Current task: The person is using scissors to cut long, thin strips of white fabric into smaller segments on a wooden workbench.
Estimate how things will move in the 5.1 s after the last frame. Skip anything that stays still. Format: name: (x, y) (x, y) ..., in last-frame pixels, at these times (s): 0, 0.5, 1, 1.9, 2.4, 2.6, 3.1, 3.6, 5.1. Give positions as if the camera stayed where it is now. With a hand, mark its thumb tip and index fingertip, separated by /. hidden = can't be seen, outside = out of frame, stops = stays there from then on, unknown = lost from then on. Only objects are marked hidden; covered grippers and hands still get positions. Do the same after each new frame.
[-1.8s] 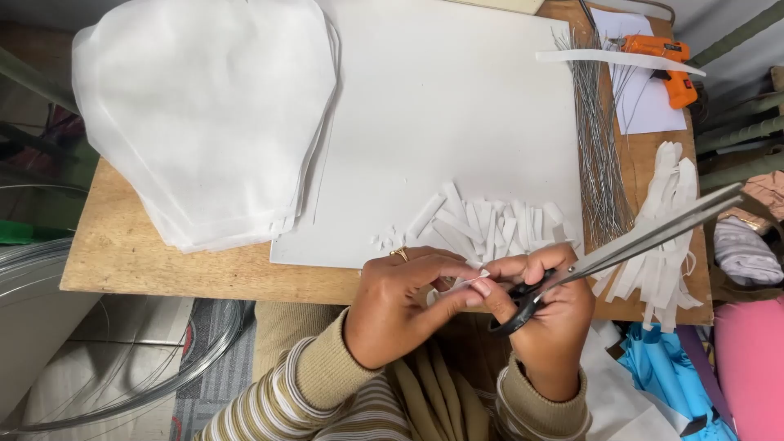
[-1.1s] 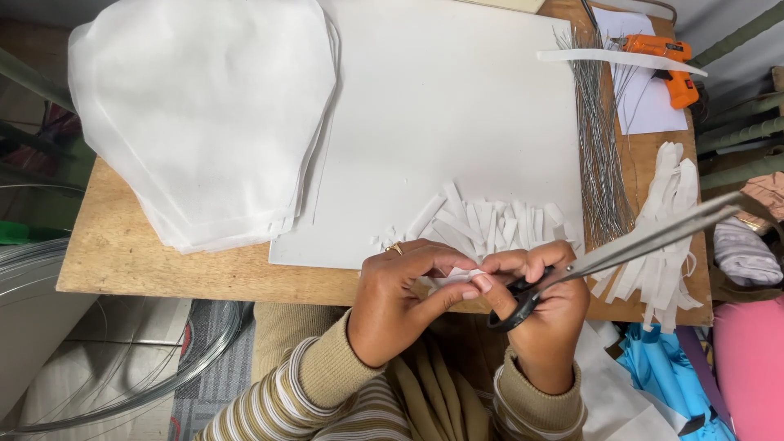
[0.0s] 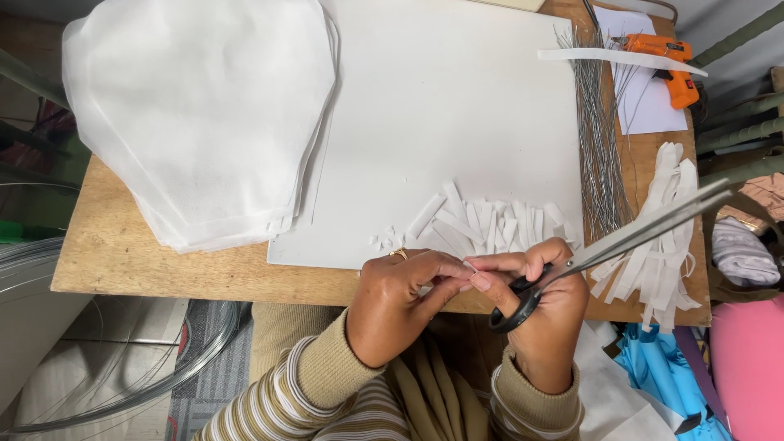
black-handled scissors: (581, 261) (602, 267) (641, 279) (746, 357) (720, 352) (662, 299) (566, 263) (590, 256) (526, 297)
bunch of long white fabric strips: (469, 267) (469, 274) (478, 273) (539, 299) (523, 358) (495, 324) (452, 295) (462, 290) (453, 294)
white fabric strip: (424, 214) (424, 214) (424, 214) (424, 214) (435, 206) (454, 242) (453, 262) (455, 258) (447, 269)
left hand: (469, 282)/(469, 275) (471, 284)/(461, 277) (457, 285)/(452, 280) (388, 364)/(382, 378) (423, 234)/(422, 240) (428, 231)/(434, 227) (463, 267)/(459, 254) (448, 258)/(445, 251) (441, 258)/(435, 255)
right hand: (477, 271)/(525, 276) (489, 264)/(543, 273) (530, 249)/(581, 269) (644, 327)/(724, 336) (613, 362)/(677, 346) (550, 311)/(598, 308) (466, 264)/(518, 273) (491, 259)/(541, 268) (454, 274)/(504, 279)

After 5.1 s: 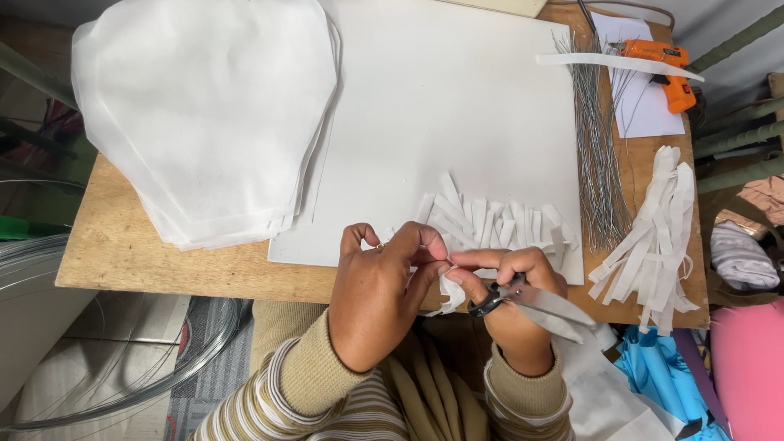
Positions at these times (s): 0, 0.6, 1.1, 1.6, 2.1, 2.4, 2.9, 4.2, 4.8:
black-handled scissors: (524, 295) (610, 261) (592, 264) (638, 274) (634, 284) (661, 293) (695, 301) (678, 241) (631, 256)
bunch of long white fabric strips: (452, 292) (458, 296) (456, 299) (473, 303) (472, 311) (481, 307) (503, 305) (508, 280) (485, 289)
white fabric strip: (446, 263) (463, 277) (451, 274) (458, 264) (465, 277) (464, 257) (464, 268) hidden hidden
left hand: (440, 255)/(435, 252) (458, 267)/(456, 269) (480, 288)/(472, 266) (418, 244)/(397, 251) (454, 274)/(436, 270) (407, 229)/(426, 227) (378, 246)/(356, 255) (482, 301)/(504, 306) (414, 318)/(425, 300)
right hand: (454, 272)/(503, 277) (502, 268)/(558, 270) (489, 280)/(543, 275) (528, 284)/(578, 281) (520, 294)/(572, 288) (543, 292)/(599, 293) (586, 284)/(640, 294) (561, 237)/(620, 246) (513, 288)/(565, 282)

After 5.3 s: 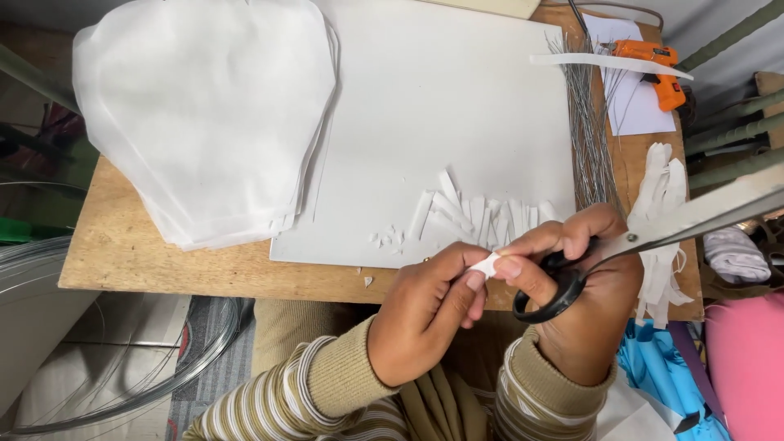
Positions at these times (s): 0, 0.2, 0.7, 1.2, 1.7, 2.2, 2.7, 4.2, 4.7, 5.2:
black-handled scissors: (632, 240) (629, 242) (623, 235) (498, 278) (466, 286) (470, 277) (471, 278) (464, 287) (461, 290) (458, 294)
bunch of long white fabric strips: (485, 266) (478, 261) (481, 246) (436, 230) (458, 252) (462, 251) (463, 250) (453, 256) (451, 263) (442, 271)
left hand: (479, 275)/(500, 275) (487, 277)/(489, 244) (474, 252)/(493, 271) (430, 236)/(443, 269) (451, 254)/(460, 288) (451, 255)/(463, 288) (451, 254)/(462, 287) (436, 257)/(431, 294) (441, 262)/(412, 299) (420, 266)/(424, 299)
right hand: (501, 256)/(569, 252) (500, 246)/(565, 251) (515, 250)/(559, 248) (449, 356)/(465, 312) (422, 352)/(448, 324) (433, 354)/(445, 329) (448, 359)/(441, 328) (442, 358)/(454, 335) (449, 365)/(451, 334) (442, 369)/(457, 344)

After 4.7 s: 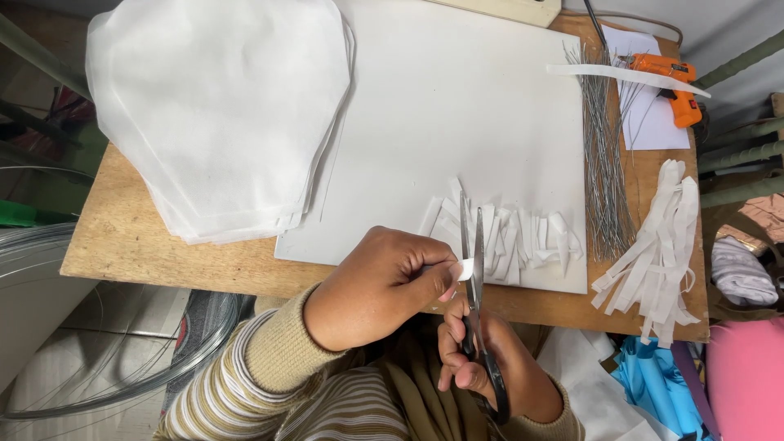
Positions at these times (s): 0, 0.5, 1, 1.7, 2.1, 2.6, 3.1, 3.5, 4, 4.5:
black-handled scissors: (473, 298) (468, 301) (456, 308) (531, 340) (540, 335) (553, 319) (541, 316) (598, 260) (593, 271) (590, 297)
bunch of long white fabric strips: (464, 269) (454, 277) (438, 286) (221, 402) (251, 203) (257, 161) stops
white fabric strip: (430, 217) (430, 217) (430, 217) (430, 217) (430, 217) (430, 217) (466, 242) (501, 267) (495, 276) (471, 261)
left hand: (456, 268)/(424, 304) (434, 271)/(436, 305) (433, 291)/(437, 295) (222, 396)/(230, 435) (252, 48)/(272, 70) (422, 203)/(408, 187) (427, 213)/(418, 226) (496, 262)/(500, 271) (479, 243)/(489, 256) (432, 213)/(440, 221)
right hand: (459, 374)/(459, 341) (449, 376)/(464, 351) (442, 387)/(465, 360) (551, 410)/(510, 382) (558, 397)/(517, 373) (560, 373)/(527, 353) (539, 368)/(513, 348) (515, 280)/(550, 274) (503, 294)/(548, 282) (497, 293)/(542, 299)

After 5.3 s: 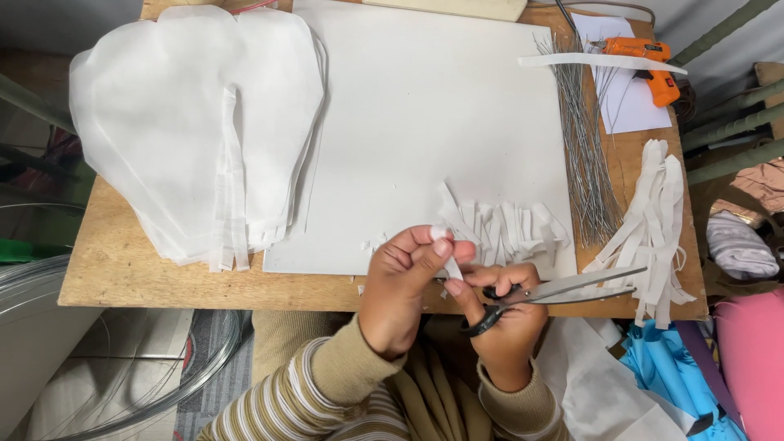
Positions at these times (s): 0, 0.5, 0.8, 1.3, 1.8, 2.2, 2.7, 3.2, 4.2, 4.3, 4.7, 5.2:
black-handled scissors: (534, 293) (500, 334) (476, 348) (502, 267) (564, 256) (566, 251) (559, 230) (549, 232) (745, 341) (738, 368) (549, 274) (578, 267)
white fabric strip: (450, 260) (416, 281) (406, 287) (390, 275) (447, 266) (472, 292) (471, 297) (443, 329) (396, 383) (387, 387) (445, 278) (461, 275)
white fabric strip: hidden (457, 239) (457, 239) (461, 247) (457, 254) (468, 268) (458, 274) (445, 286) (535, 335) (525, 352) (424, 335) (452, 296)
left hand: (448, 243)/(452, 238) (385, 205)/(395, 204) (387, 206)/(394, 203) (388, 232)/(401, 233) (448, 270)/(454, 267) (453, 288)/(466, 283) (465, 287)/(461, 281) (433, 305)/(459, 298) (394, 377)/(394, 380) (384, 379)/(384, 385) (439, 287)/(440, 283) (457, 292)/(462, 273)
right hand: (455, 284)/(498, 290) (441, 338)/(477, 342) (424, 361)/(459, 360) (462, 266)/(499, 274) (482, 273)/(524, 278) (486, 271)/(525, 270) (482, 270)/(522, 263) (476, 280)/(513, 267) (693, 290)/(752, 311) (715, 316)/(708, 361) (461, 316)/(500, 301) (479, 266)/(533, 270)

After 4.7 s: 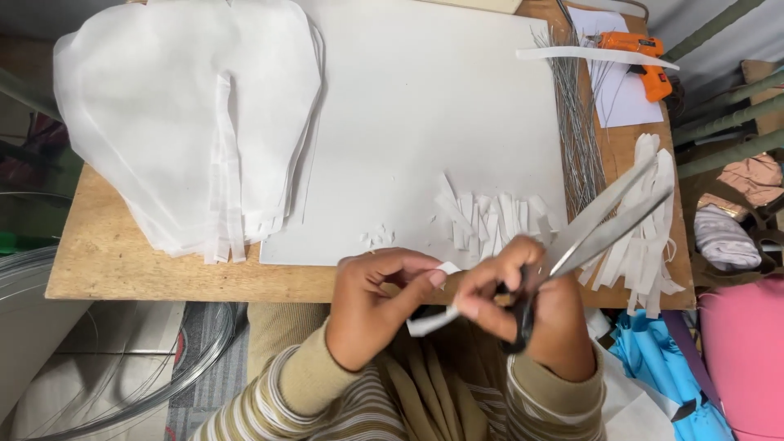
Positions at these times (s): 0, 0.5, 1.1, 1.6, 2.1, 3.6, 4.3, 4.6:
black-handled scissors: (554, 263) (582, 256) (532, 274) (539, 268) (530, 252) (515, 336) (510, 258) (518, 244)
white fabric strip: (447, 268) (464, 265) (447, 264) (442, 261) (437, 273) (441, 339) (440, 300) (443, 284)
white fabric strip: (432, 322) (460, 285) hidden hidden hidden hidden hidden hidden
left hand: (442, 277)/(443, 273) (461, 281)/(466, 263) (462, 276)/(455, 271) (451, 265)/(454, 291) (448, 274)/(448, 302) (476, 371)/(466, 354) (455, 312)/(475, 297) (448, 294)/(461, 313)
right hand: (465, 305)/(504, 290) (483, 255)/(538, 260) (461, 256)/(509, 267) (452, 258)/(501, 264) (447, 258)/(493, 256) (458, 336)/(468, 326) (449, 285)/(487, 276) (452, 269)/(488, 261)

